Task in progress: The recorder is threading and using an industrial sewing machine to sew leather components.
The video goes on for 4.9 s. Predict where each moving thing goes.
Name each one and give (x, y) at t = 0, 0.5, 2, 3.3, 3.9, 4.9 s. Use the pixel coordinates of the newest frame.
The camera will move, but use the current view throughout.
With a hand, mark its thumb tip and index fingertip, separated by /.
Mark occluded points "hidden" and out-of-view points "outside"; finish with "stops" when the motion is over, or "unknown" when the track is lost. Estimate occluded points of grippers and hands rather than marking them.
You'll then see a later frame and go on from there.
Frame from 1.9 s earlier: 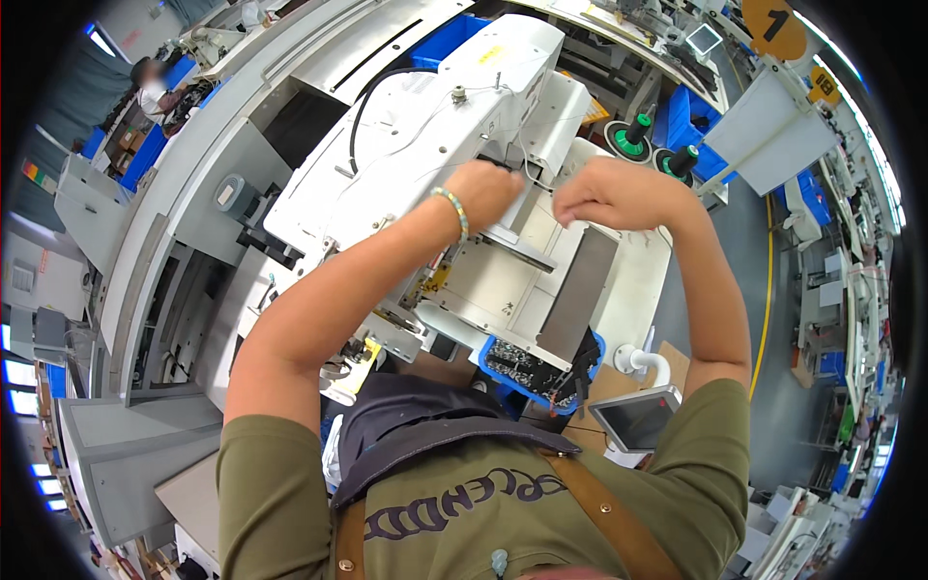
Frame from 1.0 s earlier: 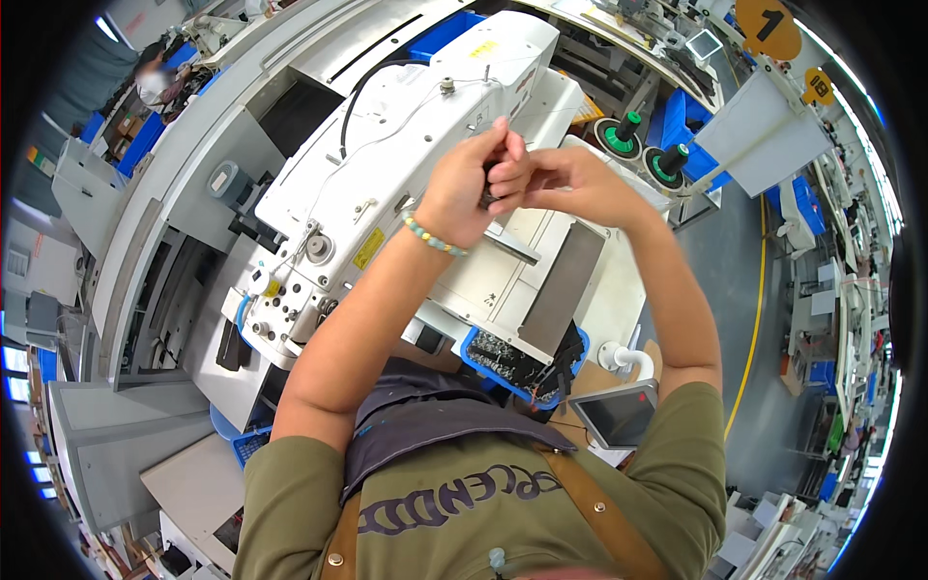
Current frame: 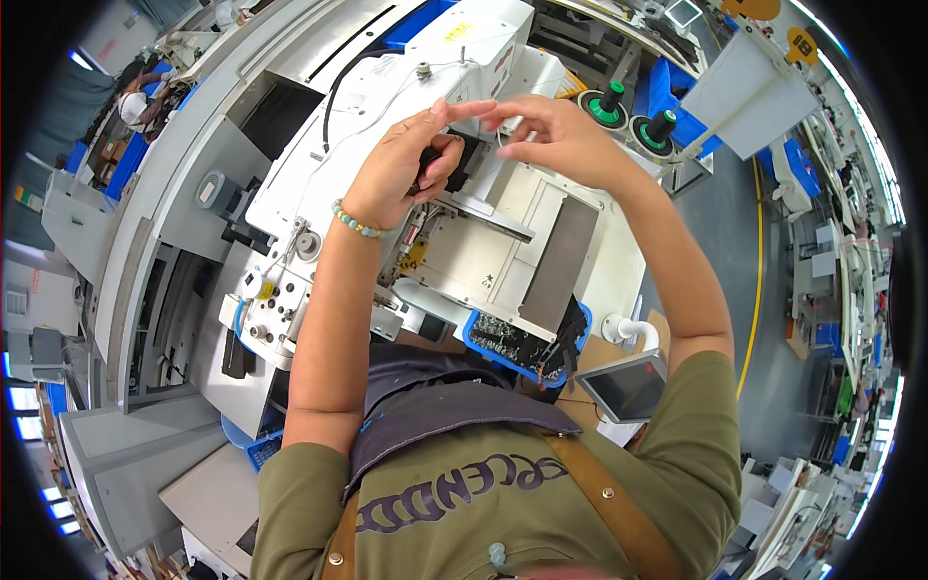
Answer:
black thread snips with orange cord: hidden hidden hidden (551, 348) (492, 335) (479, 207)
thin dark sewing thread: (486, 123) (525, 217) (468, 166) (445, 319) (439, 299) (484, 274)
left hand: (445, 99)/(490, 109) (479, 178)/(504, 191) (465, 172)/(441, 159) (435, 319)/(445, 336) (435, 313)/(429, 340) (469, 316)/(469, 300)
right hand: (503, 153)/(488, 132) (547, 217)/(537, 209) (462, 128)/(457, 127) (542, 358)/(552, 353) (494, 316)/(482, 317) (460, 226)/(488, 217)

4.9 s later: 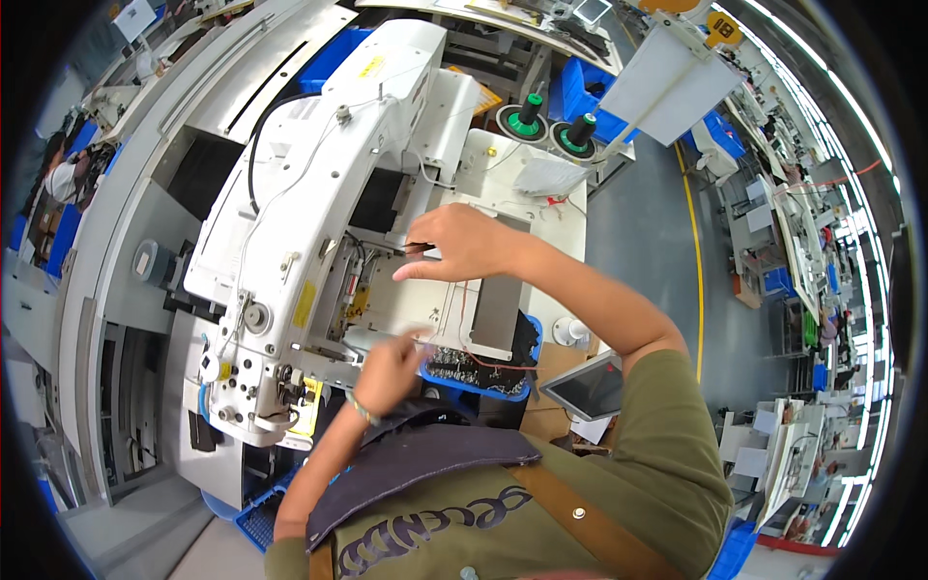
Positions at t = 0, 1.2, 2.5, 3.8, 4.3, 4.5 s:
black thread snips with orange cord: (420, 248) (421, 163) (427, 114) (414, 95) stops
thin dark sewing thread: (435, 312) (397, 177) (397, 116) (386, 91) stops
left hand: (428, 354)/(423, 338) (392, 178)/(395, 179) (394, 121)/(391, 122) (375, 94)/(377, 96) (381, 92)/(379, 98) (388, 89)/(380, 96)
right hand: (405, 271)/(430, 256) (399, 189)/(400, 190) (402, 117)/(403, 119) (387, 80)/(386, 82) stops

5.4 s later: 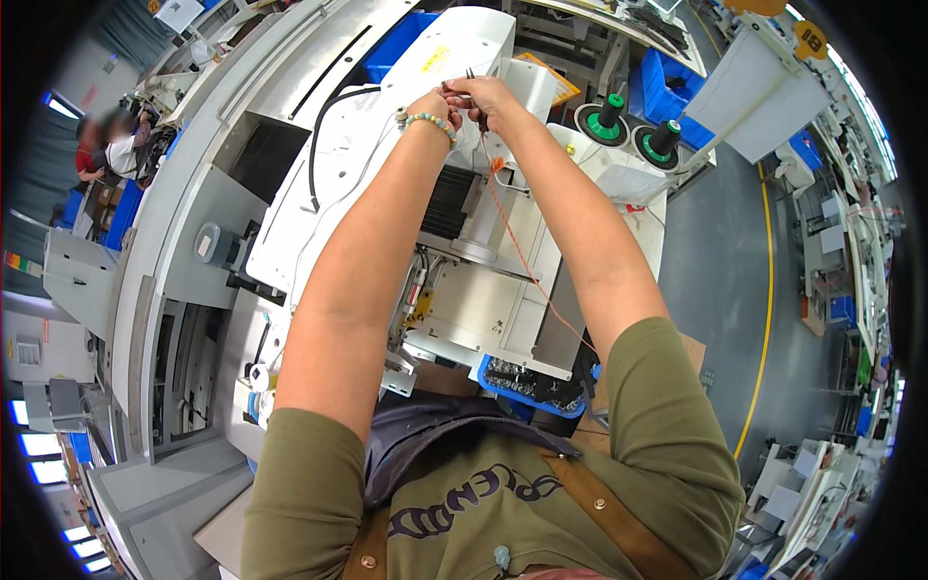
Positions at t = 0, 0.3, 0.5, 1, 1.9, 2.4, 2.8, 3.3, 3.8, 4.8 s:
black thread snips with orange cord: (477, 101) (480, 100) (482, 102) (461, 122) (453, 128) (451, 140) stops
thin dark sewing thread: (447, 93) (449, 87) (444, 89) (433, 136) (419, 122) stops
left hand: (436, 87)/(448, 92) (441, 91)/(452, 89) (431, 97)/(444, 97) (418, 132)/(425, 141) (403, 122)/(402, 109) (407, 120)/(415, 108) (408, 114)/(412, 111) (404, 113)/(408, 111) (404, 114)/(409, 112) (404, 123)/(410, 113)
right hand: (449, 84)/(445, 87) (450, 84)/(448, 88) (455, 80)/(453, 86) (438, 137)/(436, 135) (432, 129)/(435, 130) (431, 137)/(433, 134) stops

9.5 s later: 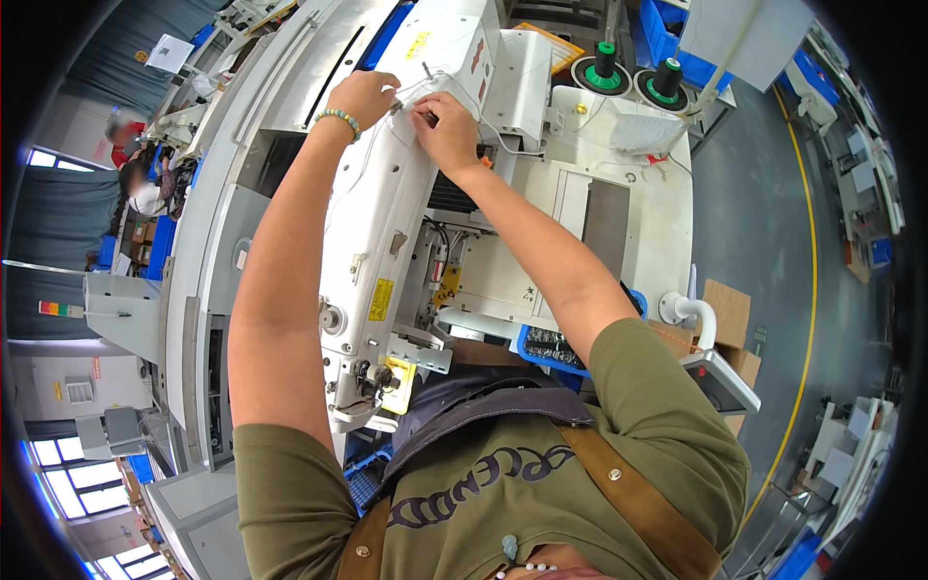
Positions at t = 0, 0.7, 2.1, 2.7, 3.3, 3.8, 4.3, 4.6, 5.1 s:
black thread snips with orange cord: (429, 117) (427, 116) (424, 115) (424, 116) (419, 114) (421, 109) (416, 141) (440, 137) (450, 190)
thin dark sewing thread: (406, 101) (406, 102) (403, 102) (394, 90) (383, 97) (396, 130) (415, 155) (413, 162) (427, 209)
left hand: (394, 94)/(396, 87) (396, 102)/(400, 92) (404, 93)/(389, 100) (386, 73)/(373, 80) (370, 92)/(360, 95) (394, 160)/(379, 168) (417, 174)/(407, 184) (413, 172)/(405, 191) (431, 216)/(422, 234)
right hand: (416, 115)/(417, 115) (413, 114)/(416, 114) (409, 114)/(414, 112) (412, 113)/(415, 112) (408, 114)/(411, 114) (410, 110)/(413, 109) (405, 138)/(397, 138) (418, 155)/(413, 159) (436, 208)/(437, 204)

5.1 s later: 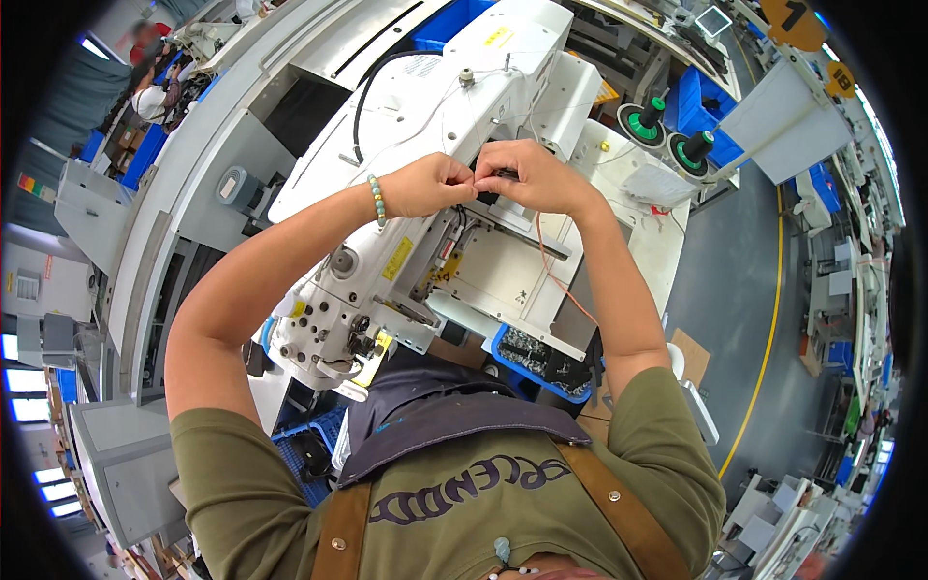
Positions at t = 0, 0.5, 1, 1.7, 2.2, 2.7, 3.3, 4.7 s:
black thread snips with orange cord: (505, 174) (518, 136) (520, 172) (527, 77) (493, 81) (493, 80) (488, 81) hidden
thin dark sewing thread: (476, 184) (480, 149) (490, 180) (479, 93) (465, 89) (466, 87) (466, 86) (456, 90)
left hand: (477, 192)/(460, 206) (479, 154)/(465, 166) (490, 184)/(470, 200) (456, 104)/(448, 102) (461, 97)/(454, 92) (462, 96)/(453, 91) (462, 97)/(455, 91) (459, 95)/(446, 95)
right hand: (486, 186)/(487, 183) (493, 152)/(492, 152) (508, 187)/(506, 184) (507, 85)/(508, 83) (476, 84)/(476, 83) (473, 83)/(473, 81) (473, 83)/(472, 82) (473, 92)/(471, 92)

